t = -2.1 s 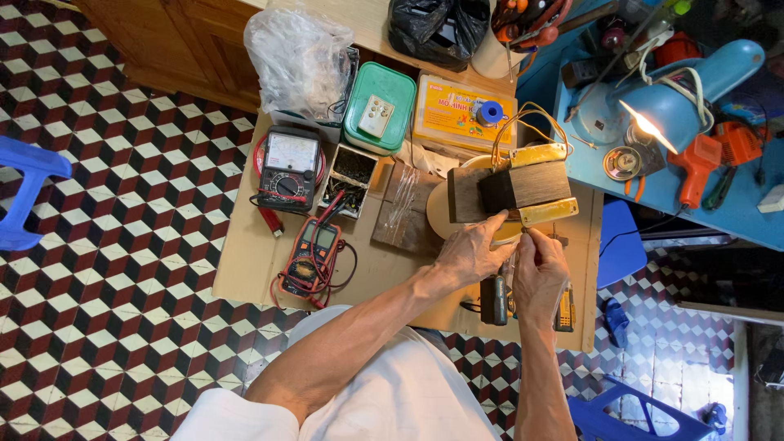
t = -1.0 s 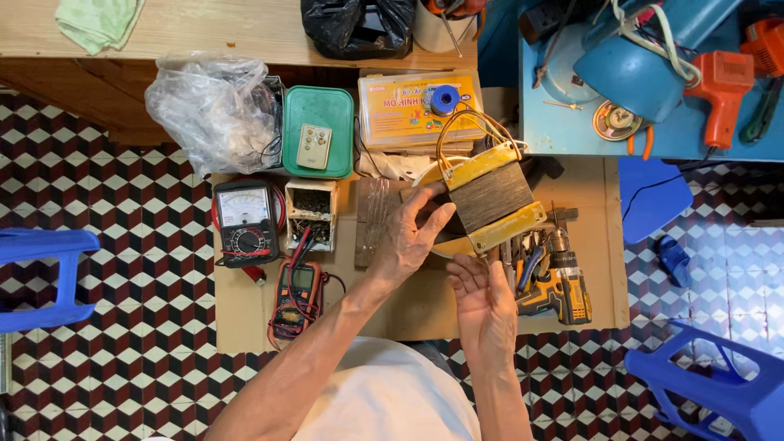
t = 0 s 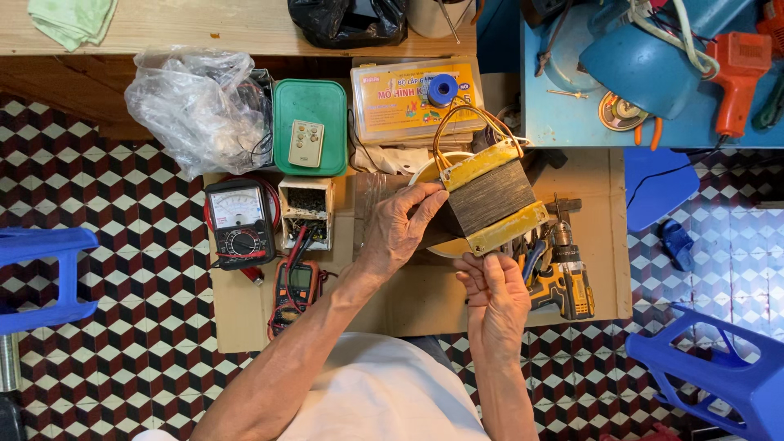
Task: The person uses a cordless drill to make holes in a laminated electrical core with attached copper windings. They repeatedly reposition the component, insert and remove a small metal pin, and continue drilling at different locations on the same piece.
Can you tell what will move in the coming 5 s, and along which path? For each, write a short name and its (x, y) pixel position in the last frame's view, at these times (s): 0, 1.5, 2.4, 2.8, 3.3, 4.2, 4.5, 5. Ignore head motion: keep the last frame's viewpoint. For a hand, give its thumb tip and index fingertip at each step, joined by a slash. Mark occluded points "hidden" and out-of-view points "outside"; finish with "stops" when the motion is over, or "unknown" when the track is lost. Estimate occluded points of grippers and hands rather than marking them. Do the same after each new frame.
yellow and black cordless drill: (562, 284) (562, 284) (562, 284) (562, 284) (562, 284) (593, 294) (639, 440) outside
left hand: (443, 197)/(441, 190) (441, 208)/(440, 194) (453, 254)/(438, 186) (456, 240)/(435, 188) (455, 240)/(437, 193) (462, 233)/(434, 187) (470, 237)/(441, 190) (468, 229)/(445, 177)
right hand: (495, 260)/(487, 253) (479, 248)/(475, 239) (490, 254)/(481, 242) (495, 249)/(483, 238) (552, 291)/(548, 295) (544, 282)/(550, 284) (588, 384)/(597, 358) (528, 380)/(528, 356)

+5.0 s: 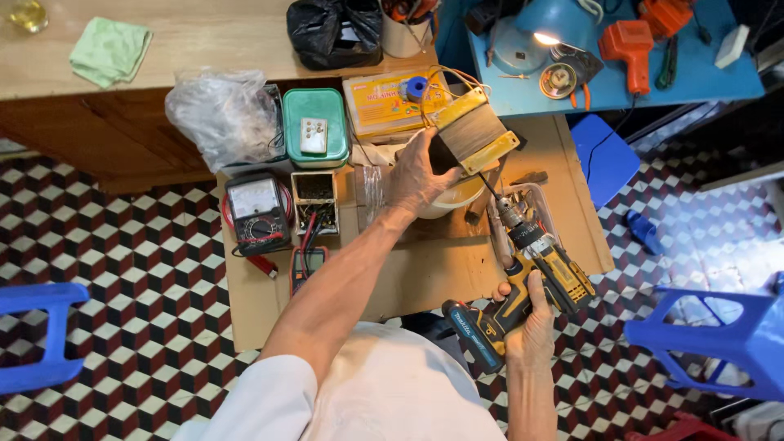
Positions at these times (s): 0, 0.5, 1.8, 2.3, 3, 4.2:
laminated transformer core with yellow brackets and copper windings: (468, 134) (472, 124) (477, 121) stops
yellow and black cordless drill: (539, 277) (533, 263) (536, 253) (527, 255) stops
left hand: (459, 172)/(434, 132) (470, 163)/(443, 120) (477, 159)/(449, 118) (477, 160)/(449, 121) (474, 161)/(446, 123) (469, 161)/(451, 123)
right hand: (536, 274)/(531, 262) (545, 264)/(535, 247) (553, 255)/(544, 238) (542, 255)/(527, 245) (539, 255)/(522, 255) (534, 263)/(520, 255)

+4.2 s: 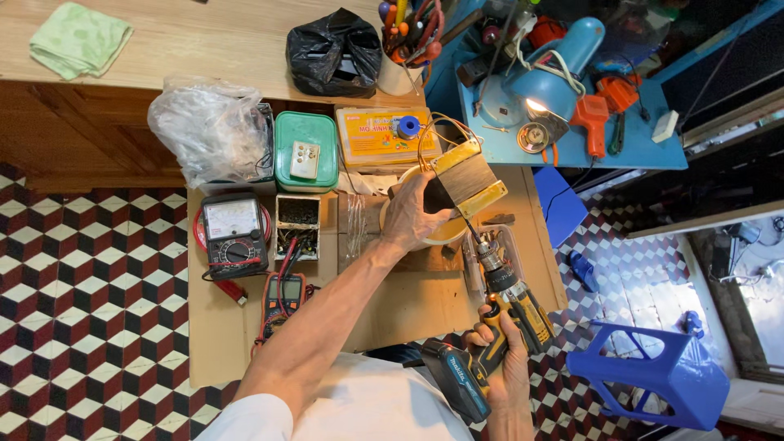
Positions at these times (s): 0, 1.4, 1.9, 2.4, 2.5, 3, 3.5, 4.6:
laminated transformer core with yellow brackets and copper windings: (463, 179) (457, 182) (454, 186) (438, 196) (435, 198) (427, 206) (428, 208) (455, 193)
yellow and black cordless drill: (510, 314) (505, 313) (505, 328) (494, 285) (489, 283) (478, 287) (491, 285) (491, 285)
small metal pin: (495, 129) (495, 129) (495, 129) hidden hidden hidden hidden (485, 238)
left hand: (450, 213)/(435, 176) (444, 216)/(427, 178) (443, 219)/(422, 181) (429, 228)/(407, 185) (427, 230)/(404, 190) (423, 233)/(402, 196) (424, 237)/(399, 202) (473, 167)/(471, 150)
right hand: (507, 315)/(494, 306) (496, 313)/(490, 305) (507, 331)/(501, 316) (503, 278)/(494, 273) (497, 276)/(489, 271) (500, 281)/(504, 301) (479, 150)/(480, 149) (495, 246)/(484, 245)

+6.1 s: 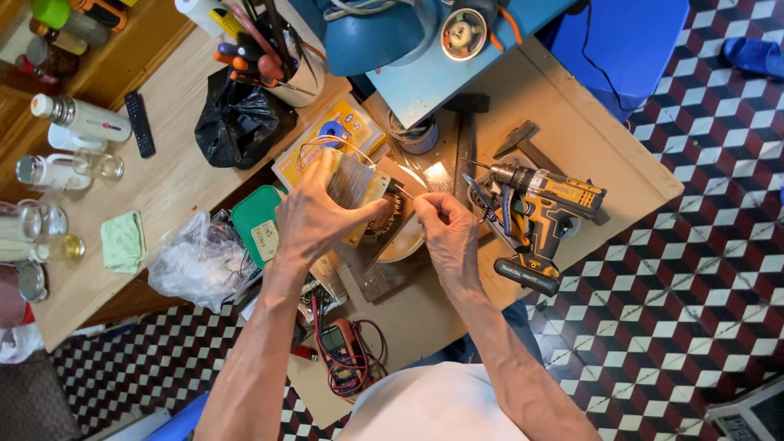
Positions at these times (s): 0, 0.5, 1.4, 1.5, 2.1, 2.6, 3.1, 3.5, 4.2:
small metal pin: (405, 194) (389, 181) (395, 219) (386, 232) (386, 242) (385, 237) (394, 238) hidden hidden
left hand: (388, 208)/(321, 145) (374, 200)/(332, 151) (366, 199)/(325, 147) (366, 198)/(323, 147) (364, 193)/(330, 141) (364, 186)/(328, 137) (375, 188)/(351, 147) (390, 196)/(359, 156) (400, 206)/(329, 144)
right hand: (420, 201)/(414, 206) (404, 188)/(400, 195) (409, 226)/(408, 231) (400, 238)/(400, 242) (396, 245)/(395, 248) (396, 241)/(395, 245) (398, 244)/(404, 244) (395, 236)/(400, 240) (401, 240)/(399, 239)

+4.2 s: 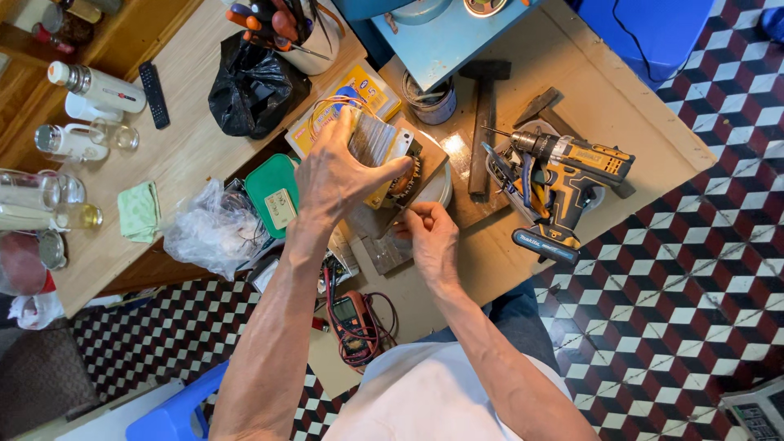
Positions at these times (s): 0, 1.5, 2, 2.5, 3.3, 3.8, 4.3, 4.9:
laminated transformer core with yellow brackets and copper windings: (383, 154) (385, 157) (375, 165) (375, 165) (394, 154) (401, 147) (400, 143) (400, 139)
left hand: (410, 168)/(342, 105) (408, 169)/(351, 114) (304, 186)/(318, 181) (418, 256)/(421, 243) (431, 218)/(436, 210) (413, 203)/(414, 191) (424, 194)/(432, 184) (414, 191)/(424, 178)
right hand: (409, 210)/(406, 210) (409, 207)/(407, 204) (418, 208)/(421, 207) (425, 202)/(432, 202) (389, 186)/(375, 103) (389, 175)/(386, 93) (384, 172)/(385, 97) (387, 166)/(378, 94)

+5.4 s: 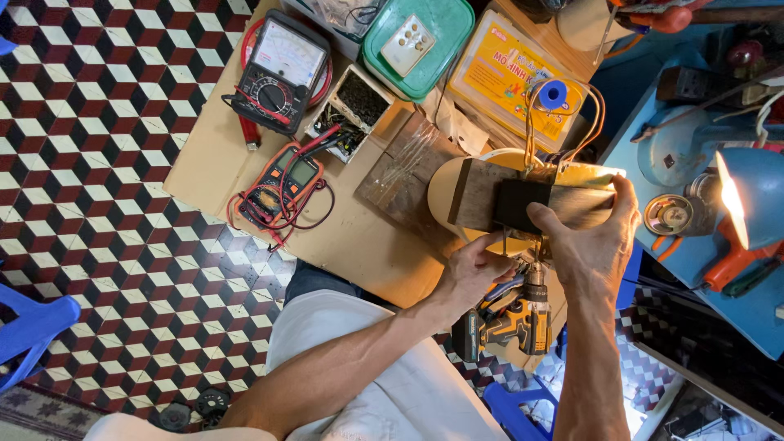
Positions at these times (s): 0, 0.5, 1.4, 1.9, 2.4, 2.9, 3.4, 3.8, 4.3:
laminated transformer core with yellow brackets and copper windings: (561, 205) (563, 206) (540, 220) (546, 232) (552, 218) (551, 216) (552, 217) (552, 215) (555, 231)
small metal pin: (505, 244) (497, 256) (489, 260) (484, 263) hidden hidden hidden hidden hidden
left hand: (508, 261)/(508, 237) (491, 291)/(494, 287) (465, 298)/(464, 286) (479, 249)/(498, 211) (498, 257)/(514, 207) (497, 252)/(511, 208) (497, 250)/(519, 205) (487, 239)/(514, 198) (488, 239)/(519, 196)
right hand: (534, 206)/(623, 171) (533, 211)/(627, 176) (472, 291)/(478, 277) (477, 276)/(474, 269) (494, 256)/(486, 249) (498, 260)/(496, 251) (494, 247)/(486, 241) (507, 251)/(493, 242) (500, 265)/(493, 256)

